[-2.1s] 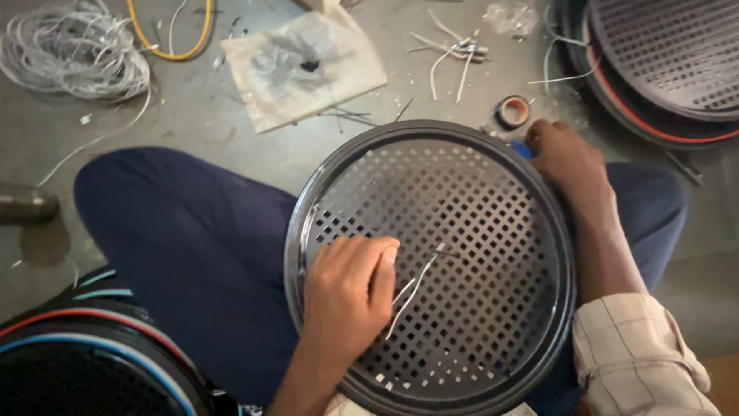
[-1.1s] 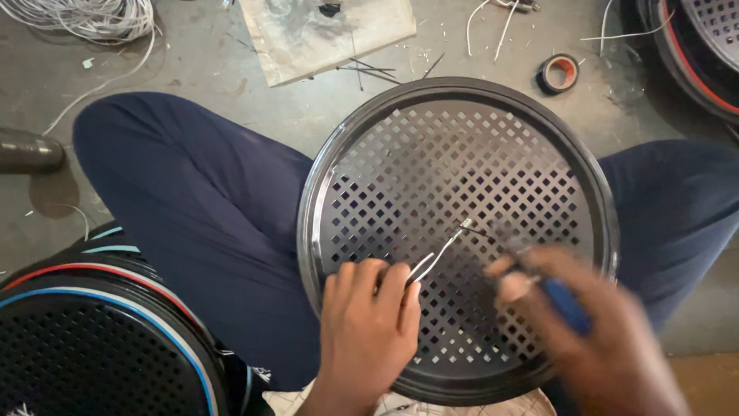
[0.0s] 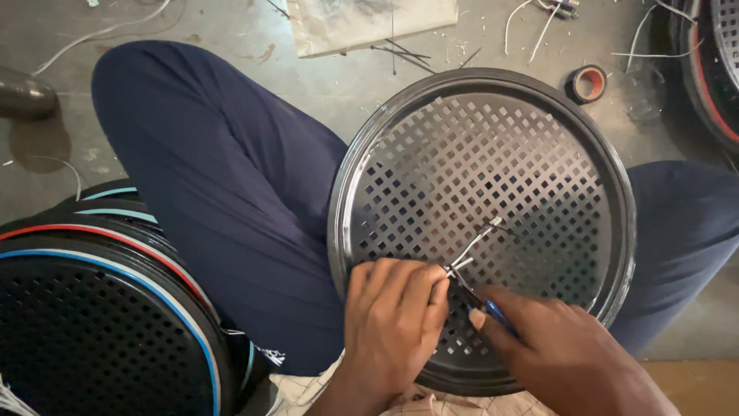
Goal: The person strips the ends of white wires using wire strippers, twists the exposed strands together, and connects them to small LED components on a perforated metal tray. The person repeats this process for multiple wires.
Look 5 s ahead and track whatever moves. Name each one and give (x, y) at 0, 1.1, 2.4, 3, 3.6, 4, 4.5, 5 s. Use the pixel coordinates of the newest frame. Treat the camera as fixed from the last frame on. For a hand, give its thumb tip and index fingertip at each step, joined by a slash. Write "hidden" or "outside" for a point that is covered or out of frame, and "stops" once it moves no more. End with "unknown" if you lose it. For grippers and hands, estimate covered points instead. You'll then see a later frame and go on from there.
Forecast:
blue-handled wire strippers: (483, 305) (505, 273) (474, 326) (466, 328) (457, 322) (454, 328) (491, 333) (522, 288)
white wire with small LED: (471, 246) (468, 262) stops
short white wire: (458, 266) (435, 283) stops
small white wire offcut: hidden hidden (496, 240) (496, 240) (496, 240) (496, 240) (496, 240) (529, 256)
left hand: (447, 287)/(441, 275) (441, 303)/(437, 257) (421, 293)/(416, 279) (421, 296)/(416, 289) (422, 300)/(416, 293) (414, 294)/(411, 288) (280, 148)/(282, 161) (387, 182)/(382, 178)
right hand: (481, 318)/(484, 301) (494, 286)/(502, 262) (472, 342)/(470, 347) (457, 339)/(462, 346) (454, 332)/(443, 331) (461, 337)/(455, 330) (477, 342)/(463, 335) (513, 286)/(524, 265)

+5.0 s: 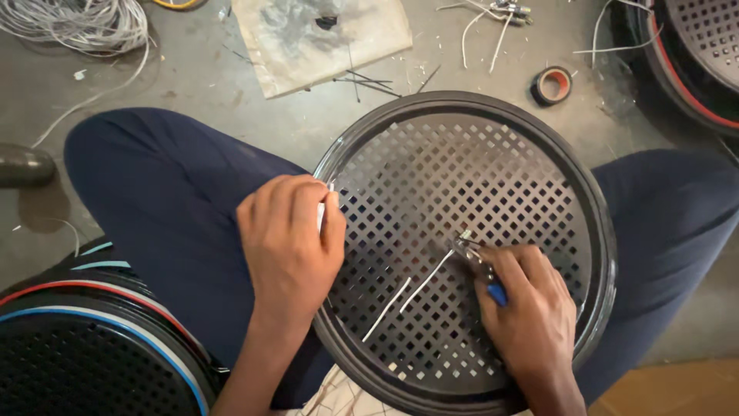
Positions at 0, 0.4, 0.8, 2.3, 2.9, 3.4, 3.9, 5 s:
blue-handled wire strippers: (488, 277) (538, 291) (670, 225) (505, 323) (495, 317) (481, 307) (502, 352) (490, 354)
round black perforated metal tray: (462, 253) (462, 253) (442, 261) (416, 245) (412, 210) stops
white wire with small LED: (432, 274) (432, 274) (432, 274) (436, 272) (439, 259) (429, 246) (421, 238) (424, 241)
small white wire offcut: (486, 245) (514, 254) (669, 174) hidden hidden hidden hidden hidden
left hand: (334, 195)/(326, 192) (526, 133)/(506, 84) (361, 93)/(350, 111) (420, 295)/(444, 279) (458, 300)/(457, 288) (446, 281)/(437, 262) (434, 272)/(434, 254) (439, 277)/(438, 263)
right hand: (480, 277)/(487, 255) (519, 266)/(526, 269) (660, 214)/(668, 212) (479, 310)/(474, 298) (468, 310)/(461, 314) (457, 301)/(455, 304) (482, 350)/(480, 316) (475, 354)/(483, 340)

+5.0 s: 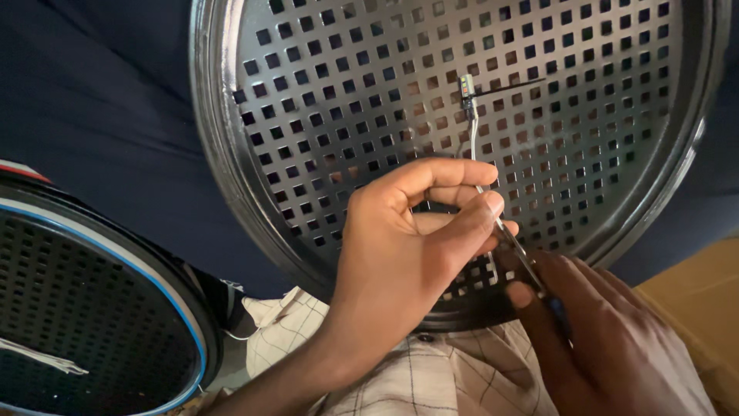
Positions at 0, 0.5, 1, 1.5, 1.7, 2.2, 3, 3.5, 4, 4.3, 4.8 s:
blue-handled wire strippers: (545, 295) (580, 287) (563, 247) (546, 246) (549, 244) (583, 218) (584, 239) (566, 243) (567, 242) (571, 240) outside
white wire with small LED: (475, 144) (473, 147) (473, 151) (485, 157) (478, 162) (481, 159) (480, 134) (475, 126) (477, 131) (480, 132) (493, 156)
left hand: (494, 207)/(492, 179) (481, 200)/(488, 174) (486, 203)/(487, 173) (485, 244)/(484, 220) (488, 244)/(479, 229) (519, 188)/(505, 141) (527, 193)/(520, 181) (516, 205)/(513, 185) (541, 193)/(515, 185) (546, 210)/(495, 189) (527, 198)/(520, 161)
right hand: (524, 295)/(537, 274) (531, 280)/(525, 254) (520, 242)/(520, 227) (511, 239)/(526, 224) (512, 238)/(534, 226) (547, 218)/(541, 215) (568, 234)/(581, 183) (550, 241)/(564, 193) (546, 237)/(569, 229) (542, 242)/(548, 233) outside/(718, 169)

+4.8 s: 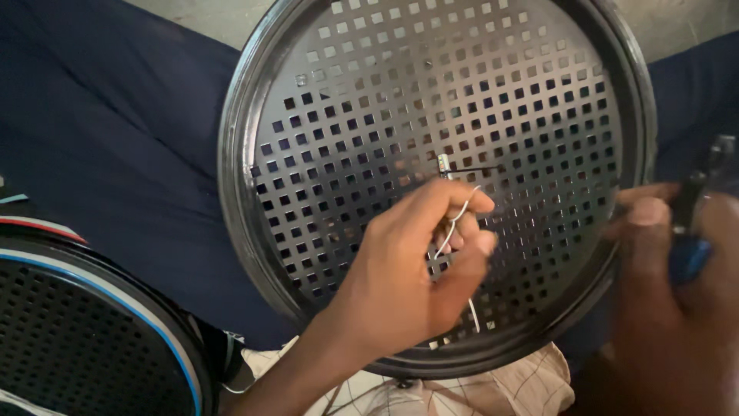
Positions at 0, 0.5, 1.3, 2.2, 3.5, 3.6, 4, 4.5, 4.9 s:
blue-handled wire strippers: (691, 225) (570, 261) (517, 232) (532, 262) (588, 319) (612, 300) (608, 325) (567, 369) (562, 370)
short white wire: (473, 312) (473, 312) (473, 312) (473, 312) (517, 299) (522, 297) (533, 312) (531, 321) (530, 320)
left hand: (484, 243)/(477, 214) (465, 233)/(482, 207) (471, 215)/(469, 210) (505, 246)/(475, 223) (521, 308)/(522, 309) (510, 302)/(516, 306) (522, 318)/(520, 311) (522, 327)/(527, 314) (520, 324)/(525, 316)
right hand: (644, 212)/(627, 214) (531, 245)/(530, 239) (528, 251)/(525, 180) (516, 265)/(514, 233) (530, 308)/(538, 290) (578, 293)/(582, 262) (594, 337)/(603, 262) (562, 378)/(551, 334) (553, 378)/(552, 339)

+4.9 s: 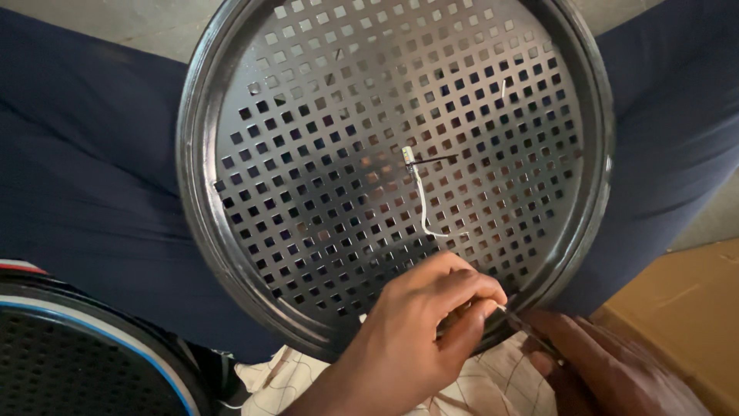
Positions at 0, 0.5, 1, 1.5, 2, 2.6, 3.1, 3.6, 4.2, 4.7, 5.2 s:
blue-handled wire strippers: (547, 349) (545, 348) (542, 345) (543, 344) (566, 321) (562, 305) (591, 322) (558, 348) (553, 350) (545, 354) (670, 327)
short white wire: (500, 306) (499, 306) (499, 305) (501, 306) (501, 303) (503, 302) (503, 298) (519, 302) (520, 303) (492, 316) (495, 299)
left hand: (493, 311)/(497, 302) (491, 311)/(497, 301) (492, 312)/(497, 301) (495, 312)/(497, 300) (503, 320)/(505, 291) (468, 315)/(488, 296) (495, 310)/(493, 306) (503, 320)/(501, 312) (508, 320)/(505, 311) (515, 315)/(491, 319) (516, 324)/(494, 308)
right hand: (539, 358)/(537, 319) (538, 360)/(531, 319) (527, 353)/(526, 317) (528, 349)/(520, 313) (519, 312)/(518, 300) (523, 302)/(521, 297) (554, 312)/(548, 291) (546, 349)/(556, 314) (539, 355)/(547, 321) (518, 355)/(525, 342) (679, 281)/(661, 290)

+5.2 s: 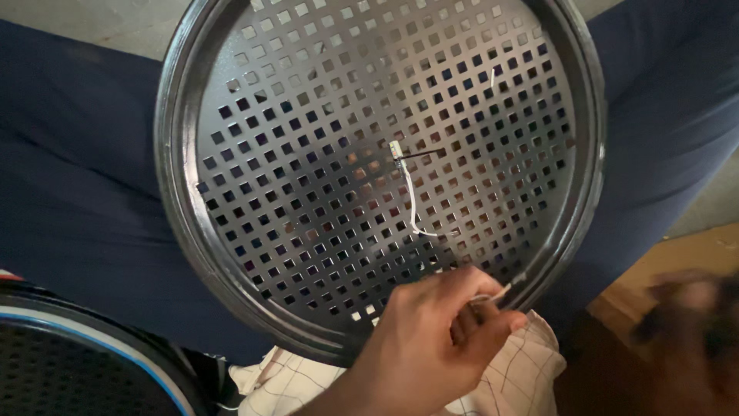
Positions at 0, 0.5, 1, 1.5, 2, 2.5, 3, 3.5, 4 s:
blue-handled wire strippers: (670, 318) (684, 322) (552, 336) (544, 328) (539, 348) (696, 271) (685, 198) (665, 194) (665, 194)
short white wire: (491, 297) (505, 302) (501, 305) (500, 306) (485, 317) (502, 306) (490, 293) (470, 299) (458, 286)
left hand: (513, 322)/(490, 306) (495, 311)/(493, 307) (501, 313)/(496, 307) (498, 311)/(491, 306) (511, 315)/(480, 319) (498, 319)/(486, 319) (482, 305)/(474, 304) (462, 306)/(462, 302) (447, 293)/(447, 283)
right hand: (679, 270)/(660, 279) (622, 288)/(651, 235) (569, 363)/(547, 297) (553, 347)/(546, 300) (519, 352)/(518, 320) (658, 264)/(684, 253) (651, 221)/(715, 197) (460, 240)/(462, 218) (473, 265)/(466, 252)

